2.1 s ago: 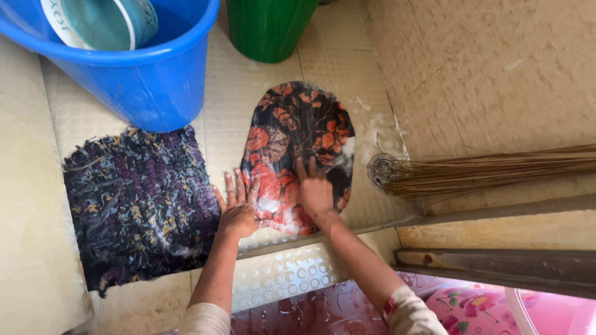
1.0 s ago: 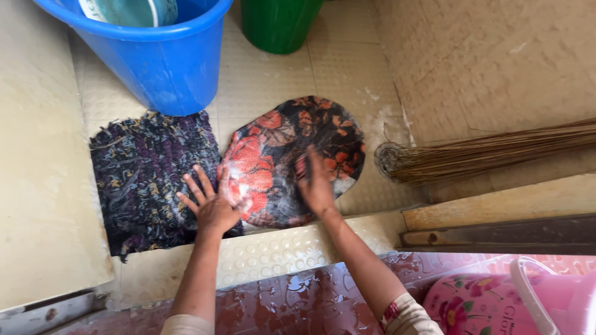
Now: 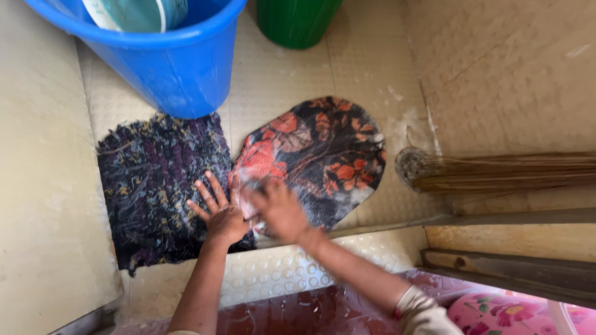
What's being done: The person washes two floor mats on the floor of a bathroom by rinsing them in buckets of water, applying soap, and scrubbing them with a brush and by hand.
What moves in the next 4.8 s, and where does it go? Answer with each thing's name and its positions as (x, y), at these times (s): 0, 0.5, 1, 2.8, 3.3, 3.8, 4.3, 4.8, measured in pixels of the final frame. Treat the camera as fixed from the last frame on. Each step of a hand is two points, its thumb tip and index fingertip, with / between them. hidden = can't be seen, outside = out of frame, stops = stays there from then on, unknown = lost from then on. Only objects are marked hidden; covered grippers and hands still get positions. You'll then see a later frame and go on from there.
small scrub brush with red bristles: (258, 191) (250, 185) (270, 144) (324, 182) (366, 152) (359, 144) (362, 188) (400, 191)
left hand: (261, 219)/(233, 173) (254, 215)/(226, 174) (263, 218)/(226, 173) (266, 215)/(231, 170) (267, 219)/(227, 173) (267, 219)/(228, 172) (265, 229)/(232, 176) (270, 218)/(278, 200)
right hand: (270, 205)/(247, 185) (260, 194)/(247, 168) (272, 162)/(263, 142) (330, 192)/(323, 183) (344, 171)/(359, 136) (355, 151)/(353, 125) (356, 192)/(367, 167) (389, 201)/(421, 181)

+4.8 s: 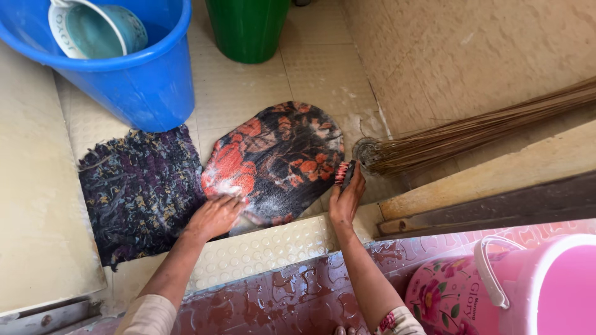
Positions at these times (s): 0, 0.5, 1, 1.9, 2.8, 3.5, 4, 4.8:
oval black mat with orange floral print: (274, 164) (270, 118) (285, 108) (272, 143) (268, 139) stops
small scrub brush with red bristles: (346, 174) (344, 173) (346, 175) (342, 156) (250, 168) (255, 186) (232, 179) (258, 143)
left hand: (237, 213)/(243, 197) (267, 74)/(259, 66) (266, 18)/(254, 28) (244, 196)/(217, 169) (238, 202)/(221, 169) (241, 200)/(212, 167) stops
right hand: (338, 184)/(360, 162) (337, 185)/(358, 161) (338, 187)/(360, 162) (334, 161)/(353, 142) (266, 182)/(243, 159) (262, 192)/(246, 175) (237, 192)/(211, 174) (273, 150)/(247, 135)

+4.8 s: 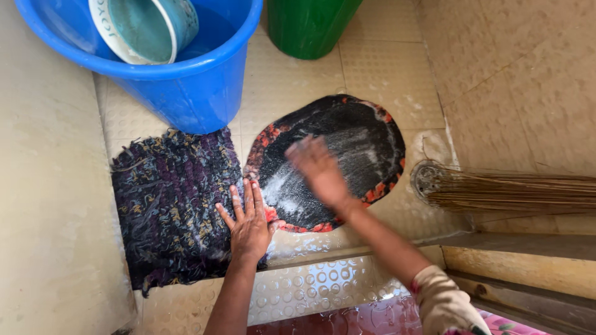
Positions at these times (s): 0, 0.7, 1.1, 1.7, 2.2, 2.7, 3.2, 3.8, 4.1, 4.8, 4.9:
oval black mat with orange floral print: (326, 163) (322, 163) (324, 164) (330, 173) (331, 173) (354, 149) (378, 123) (374, 132) stops
small scrub brush with red bristles: (304, 155) (340, 113) (282, 197) (280, 213) (378, 195) (376, 195) (376, 193) (350, 213) stops
blue plastic bucket: (163, 58) (163, 58) (163, 58) (163, 58) (163, 58) (163, 58) (163, 58) (163, 58) (169, 80) (170, 55) (170, 55)
left hand: (278, 223)/(251, 183) (279, 223)/(253, 183) (276, 222)/(254, 183) (262, 216)/(257, 182) (288, 232)/(271, 187) (314, 196)/(295, 163) (336, 174)/(320, 143) (265, 217)/(219, 185) (260, 158)/(215, 121) (252, 162)/(205, 132) (262, 195)/(220, 162)
right hand: (320, 165)/(293, 146) (330, 126)/(314, 106) (285, 217)/(267, 193) (282, 228)/(272, 210) (378, 203)/(381, 176) (376, 211)/(374, 183) (375, 208)/(374, 182) (350, 228)/(348, 202) stops

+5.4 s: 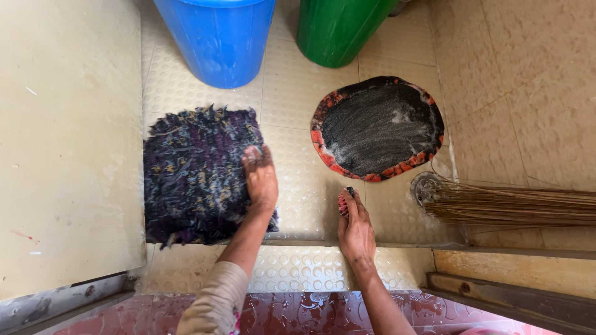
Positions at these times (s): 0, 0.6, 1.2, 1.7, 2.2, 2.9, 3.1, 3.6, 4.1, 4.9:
dark purple woven rag mat: (207, 177) (241, 176) (245, 181) (287, 182) (286, 171) (291, 172) (291, 172) (291, 172) (291, 172) (285, 177)
small scrub brush with red bristles: (346, 200) (350, 200) (349, 202) hidden hidden (391, 191) (330, 178) (302, 199) (302, 197) (305, 141)
left hand: (260, 165)/(264, 144) (251, 175)/(236, 154) (264, 160)/(257, 150) (339, 183)/(334, 158) (313, 173)/(307, 148) (257, 215)/(256, 193) (258, 209)/(255, 189) (229, 198)/(202, 162) (210, 203)/(207, 178) (228, 210)/(214, 179)
right hand: (345, 218)/(347, 189) (348, 216)/(352, 189) (347, 218)/(352, 190) (341, 222)/(344, 220) (344, 224)/(348, 224) (389, 201)/(376, 176) (342, 189)/(329, 160) (291, 215)/(293, 186) (299, 222)/(295, 184) (302, 154)/(299, 124)

